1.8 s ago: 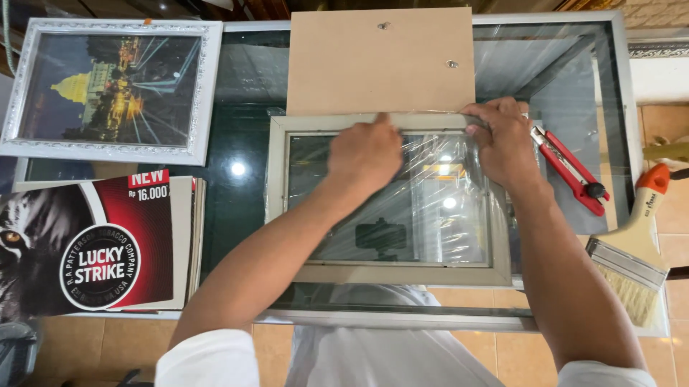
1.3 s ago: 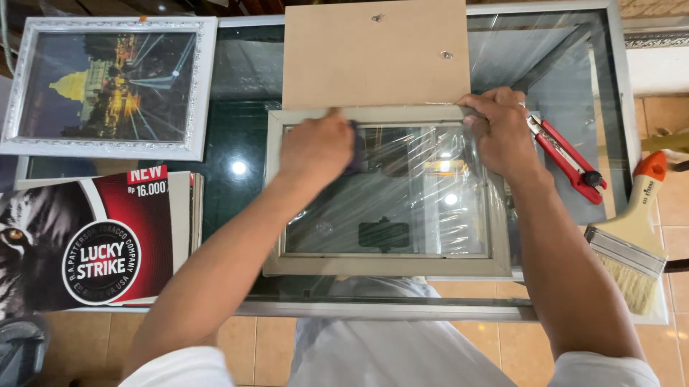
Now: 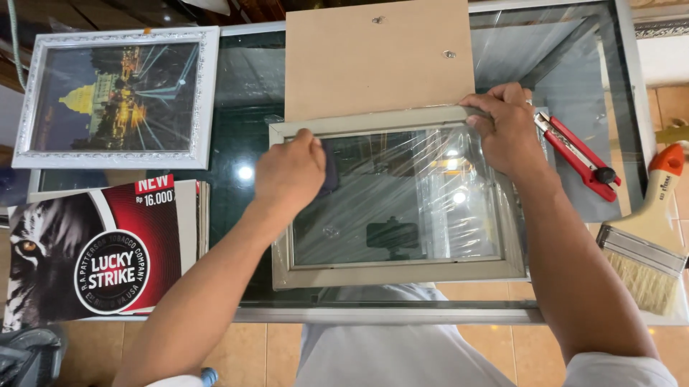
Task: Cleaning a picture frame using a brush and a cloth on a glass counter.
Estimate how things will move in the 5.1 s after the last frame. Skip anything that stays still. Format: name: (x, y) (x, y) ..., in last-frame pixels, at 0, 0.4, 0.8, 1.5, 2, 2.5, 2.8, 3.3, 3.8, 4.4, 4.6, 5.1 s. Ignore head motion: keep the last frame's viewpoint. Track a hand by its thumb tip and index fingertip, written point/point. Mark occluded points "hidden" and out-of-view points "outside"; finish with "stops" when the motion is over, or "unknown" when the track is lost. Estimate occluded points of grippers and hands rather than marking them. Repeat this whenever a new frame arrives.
dark blue cloth: (328, 170) (474, 172) (310, 185) (471, 173) (327, 189) (473, 178) (350, 206) (436, 197) (386, 205) (457, 228) (493, 221) (326, 231)
left hand: (313, 140)/(312, 154) (473, 128)/(465, 140) (295, 161)/(295, 178) (460, 144)/(451, 154) (316, 164)/(312, 178) (466, 151)/(453, 161) (342, 186)/(334, 196) (432, 163)/(421, 172) (379, 184)/(368, 194) (455, 189)/(446, 193) (485, 184)/(474, 191) (317, 210)/(310, 221)

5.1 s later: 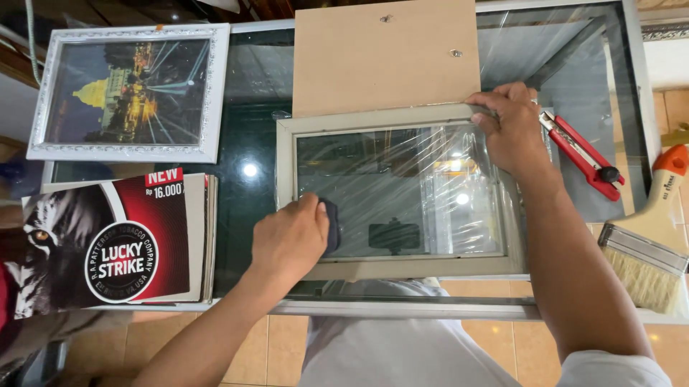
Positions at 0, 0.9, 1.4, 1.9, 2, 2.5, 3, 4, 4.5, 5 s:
dark blue cloth: (329, 227) (311, 213) (485, 192) (317, 188) (345, 186) (441, 158) (363, 153) (370, 156) (424, 170) (384, 171)
left hand: (321, 206)/(314, 217) (300, 192)/(295, 205) (477, 148)/(468, 159) (305, 165)/(299, 181) (335, 157)/(330, 171) (432, 132)/(422, 141) (351, 126)/(346, 136) (359, 131)/(353, 141) (414, 145)/(406, 154) (375, 143)/(369, 154)

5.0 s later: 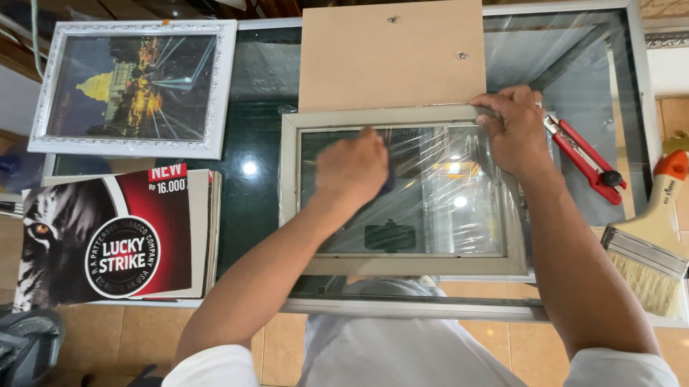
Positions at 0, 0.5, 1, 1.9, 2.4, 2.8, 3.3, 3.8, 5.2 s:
dark blue cloth: (386, 172) (451, 177) (352, 187) (322, 203) (496, 226) (446, 116) (471, 131) (428, 168) (455, 224)
left hand: (378, 143)/(371, 154) (442, 151)/(432, 160) (342, 159)/(335, 175) (315, 177)/(308, 192) (497, 183)/(485, 189) (430, 120)/(428, 113) (309, 120)/(301, 116) (314, 121)/(307, 116) (312, 127)/(306, 124)
right hand: (478, 121)/(474, 105) (478, 120)/(473, 103) (475, 120)/(471, 105) (477, 120)/(474, 104) (477, 122)/(473, 107) (454, 150)/(479, 82) (478, 157)/(472, 118) (433, 179)/(426, 147) (471, 247)/(448, 213)

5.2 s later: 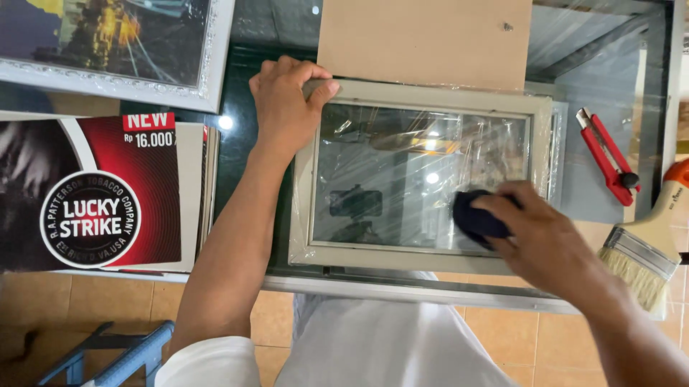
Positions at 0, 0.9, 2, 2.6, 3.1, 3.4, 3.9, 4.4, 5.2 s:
dark blue cloth: (481, 217) (519, 200) (341, 137) (492, 219) (357, 159) (505, 160) (393, 139) (407, 148) (510, 186)
right hand: (493, 242)/(477, 205) (508, 216)/(526, 176) (355, 155)/(357, 118) (492, 238)/(493, 199) (365, 170)/(372, 137) (497, 165)/(518, 134) (403, 155)/(403, 122) (413, 168)/(410, 126) (516, 207)/(518, 167)

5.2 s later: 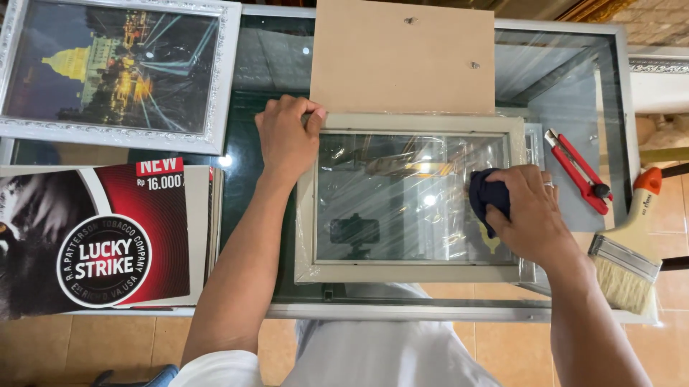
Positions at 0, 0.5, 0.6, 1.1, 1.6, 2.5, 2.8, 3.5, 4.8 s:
dark blue cloth: (489, 198) (337, 200) (321, 203) (475, 229) (330, 162) (424, 211) (435, 245) (444, 226) (500, 150)
left hand: (319, 115)/(319, 115) (321, 113)/(318, 116) (322, 114)/(318, 117) (321, 112)/(317, 116) (323, 112)/(318, 117) (423, 221)/(408, 164) (446, 304)/(426, 181) (431, 241)/(427, 217) (335, 127)/(333, 110)
right hand: (496, 216)/(493, 181) (353, 227)/(339, 192) (341, 225)/(324, 195) (480, 257)/(466, 222) (339, 177)/(333, 148) (408, 230)/(438, 196) (465, 256)/(438, 217) (454, 262)/(468, 211) (486, 161)/(526, 128)

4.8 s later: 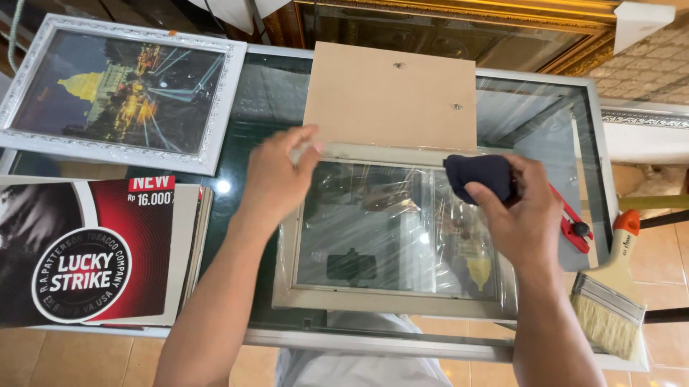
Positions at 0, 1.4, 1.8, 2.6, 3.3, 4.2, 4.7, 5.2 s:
dark blue cloth: (478, 177) (438, 175) (345, 179) (359, 223) (305, 230) (358, 202) (368, 192) (398, 160)
beige picture frame in plastic wrap: (397, 230) (391, 222) (393, 224) (394, 225) (384, 224) (389, 223) stops
left hand: (318, 151)/(318, 135) (306, 139)/(300, 140) (305, 137)/(299, 139) (306, 135)/(299, 138) (303, 133)/(298, 137) (303, 136)/(298, 139) (303, 135)/(298, 138) (303, 130)/(299, 133)
right hand: (465, 188)/(502, 157) (433, 190)/(450, 164) (353, 196)/(363, 169) (364, 238)/(373, 205) (313, 240)/(310, 209) (363, 220)/(367, 191) (372, 208)/(378, 183) (398, 178)/(406, 150)

